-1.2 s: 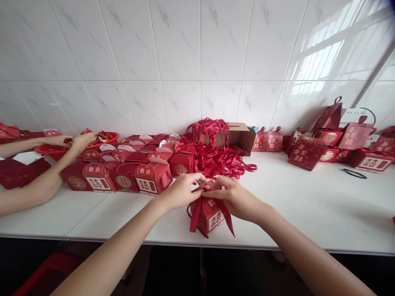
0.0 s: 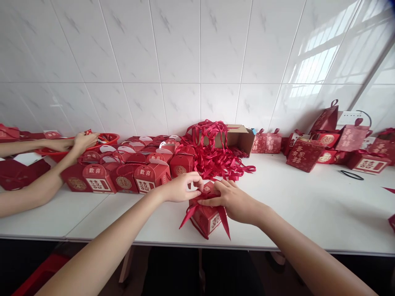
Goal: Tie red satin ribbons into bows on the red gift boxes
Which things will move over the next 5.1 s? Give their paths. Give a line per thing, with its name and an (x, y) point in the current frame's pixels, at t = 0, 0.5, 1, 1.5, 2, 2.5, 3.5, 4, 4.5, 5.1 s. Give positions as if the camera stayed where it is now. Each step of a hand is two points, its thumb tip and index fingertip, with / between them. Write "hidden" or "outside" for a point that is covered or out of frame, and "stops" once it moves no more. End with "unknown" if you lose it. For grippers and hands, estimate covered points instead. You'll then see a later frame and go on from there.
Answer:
red gift box with cord handles: (206, 215) (207, 214) (207, 213) (206, 213) (208, 214) (208, 214) (212, 211) (207, 210) (300, 161) (300, 161)
red satin ribbon: (205, 194) (206, 194) (213, 194) (212, 193) (213, 194) (214, 193) (216, 191) (208, 195) (304, 148) (304, 148)
red gift box with cord handles: (152, 177) (152, 177) (152, 177) (152, 177) (152, 177) (152, 177) (152, 177) (152, 177) (152, 177) (163, 180)
left hand: (201, 192)/(201, 193) (204, 184)/(202, 192) (212, 192)/(211, 191) (211, 187)/(209, 191) (212, 191)/(209, 191) (212, 189)/(209, 190) (203, 188)/(201, 179) (186, 201)/(180, 204) (177, 198)/(168, 193) (171, 188)/(161, 176)
right hand: (220, 200)/(198, 204) (218, 202)/(198, 204) (222, 194)/(215, 189) (218, 191)/(217, 192) (220, 187)/(222, 190) (221, 186)/(225, 190) (240, 182)/(233, 181) (215, 233)/(222, 200) (253, 209)/(266, 202) (249, 211)/(251, 202)

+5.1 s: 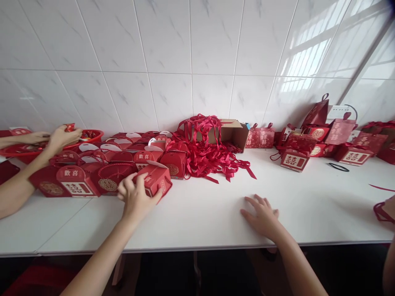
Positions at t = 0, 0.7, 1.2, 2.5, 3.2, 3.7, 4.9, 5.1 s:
red gift box with cord handles: (152, 181) (189, 213) (192, 214) (192, 215) (192, 216) (192, 217) (189, 221) (190, 221)
red satin ribbon: hidden hidden (221, 195) (217, 197) (205, 188) (203, 190) (217, 182) (208, 200)
left hand: (162, 189)/(150, 176) (183, 227)/(182, 199) (195, 197)/(196, 190) (198, 189)/(202, 189) (196, 189)/(201, 189) (197, 193)/(201, 193) (178, 201)/(176, 203) (173, 198)/(173, 206)
right hand: (243, 208)/(245, 198) (228, 164)/(222, 170) (213, 181)/(217, 181) (207, 183)/(212, 183) (208, 186)/(210, 185) (204, 186)/(206, 186) (227, 147)/(224, 158) (194, 173)/(199, 185)

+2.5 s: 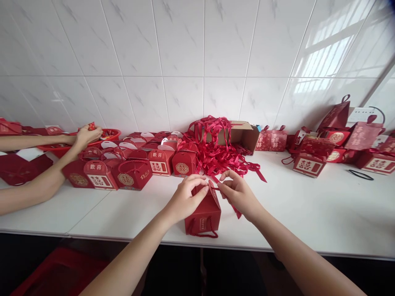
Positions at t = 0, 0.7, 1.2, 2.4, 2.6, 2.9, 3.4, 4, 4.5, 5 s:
red gift box with cord handles: (203, 211) (203, 211) (202, 213) (201, 215) (201, 216) (205, 218) (208, 220) (208, 220) stops
red satin ribbon: (227, 196) (215, 186) (213, 188) (230, 180) (220, 197) (194, 187) (195, 192) (191, 194) (197, 197) (210, 195)
left hand: (209, 187)/(212, 187) (206, 186)/(211, 187) (208, 191)/(211, 191) (190, 197)/(188, 199) (185, 193)/(184, 201) (186, 195)/(186, 188) (187, 196)/(187, 191) (185, 193)/(190, 197) (161, 213)/(159, 218) (194, 187)/(194, 198)
right hand: (217, 182)/(222, 182) (219, 184)/(220, 184) (215, 184)/(217, 184) (241, 146)/(237, 157) (207, 171)/(211, 182) (198, 185)/(198, 194) (201, 190)/(199, 199) (196, 192)/(199, 204) (216, 185)/(213, 182) (230, 202)/(224, 191)

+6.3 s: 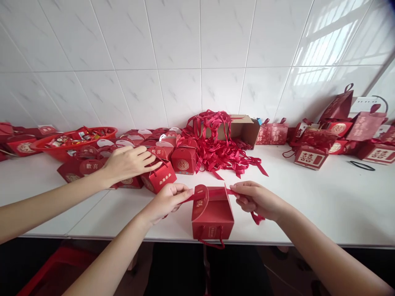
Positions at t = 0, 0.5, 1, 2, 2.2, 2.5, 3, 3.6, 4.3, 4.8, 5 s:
red gift box with cord handles: (212, 214) (212, 214) (215, 216) (214, 216) (215, 215) (216, 214) (215, 215) (215, 221) (211, 225) (216, 214) (216, 215)
red satin ribbon: (215, 192) (212, 199) (214, 194) (207, 194) (209, 196) (206, 196) (208, 195) (204, 190) (200, 154) stops
left hand: (195, 191)/(189, 202) (188, 197)/(180, 212) (194, 227)/(195, 210) (148, 209)/(153, 200) (146, 216)/(151, 206) (145, 221)/(149, 210) (142, 213)/(146, 204) (144, 150)/(147, 147) (202, 112)/(208, 122) (203, 118)/(209, 122) (198, 111)/(204, 121)
right hand: (229, 187)/(242, 198) (238, 194)/(242, 208) (241, 206)/(236, 198) (253, 183)/(255, 187) (249, 183)/(254, 192) (252, 184)/(251, 185) (253, 182)/(257, 184) (271, 152)/(263, 154) (238, 109)/(233, 130) (248, 110)/(243, 130) (252, 107)/(247, 127)

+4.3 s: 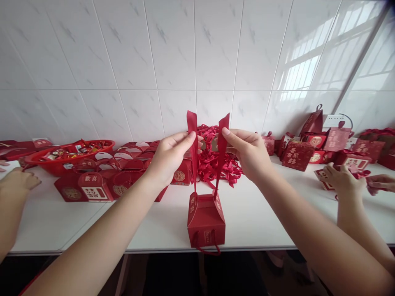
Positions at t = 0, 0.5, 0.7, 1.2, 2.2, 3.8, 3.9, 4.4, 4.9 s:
red gift box with cord handles: (206, 221) (210, 213) (210, 214) stops
red satin ribbon: (196, 164) (197, 166) (197, 167) (213, 151) (207, 167) (208, 202) (208, 200) (210, 201) (214, 195)
left hand: (198, 131)/(203, 138) (198, 136)/(203, 138) (195, 131)/(199, 137) (217, 148)/(209, 164) (202, 167)/(204, 161) (204, 204)/(196, 211) (203, 204)/(193, 208) (205, 204)/(197, 193) (207, 189)/(203, 180)
right hand: (225, 130)/(223, 145) (233, 130)/(230, 144) (235, 128)/(233, 142) (217, 152)/(210, 147) (225, 163)/(213, 157) (219, 203)/(232, 213) (222, 197)/(236, 209) (228, 193)/(231, 202) (216, 199)/(213, 197)

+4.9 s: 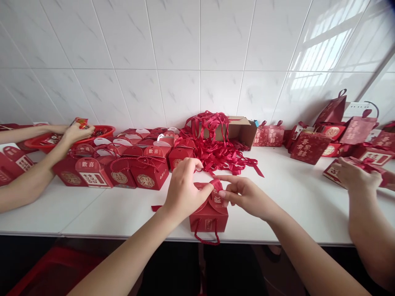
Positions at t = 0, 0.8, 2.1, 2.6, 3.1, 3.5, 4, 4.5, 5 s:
red gift box with cord handles: (209, 210) (208, 212) (207, 213) (206, 216) (206, 222) (210, 222) stops
red satin ribbon: (215, 187) (202, 190) (206, 187) (207, 190) (210, 195) (213, 201) (210, 202) (210, 209) (213, 203)
left hand: (208, 180)/(203, 171) (197, 191)/(187, 202) (203, 190)/(203, 191) (207, 186)/(206, 183) (205, 193)/(206, 193) (206, 197)/(209, 197) (202, 197)/(208, 199) (202, 202)/(202, 205) (212, 195)/(210, 199)
right hand: (217, 192)/(214, 190) (207, 191)/(204, 193) (208, 193)/(204, 189) (206, 191)/(205, 203) (214, 198)/(209, 200) (218, 201)/(212, 185) (220, 199)/(207, 200) (222, 205)/(202, 210) (219, 199)/(215, 187)

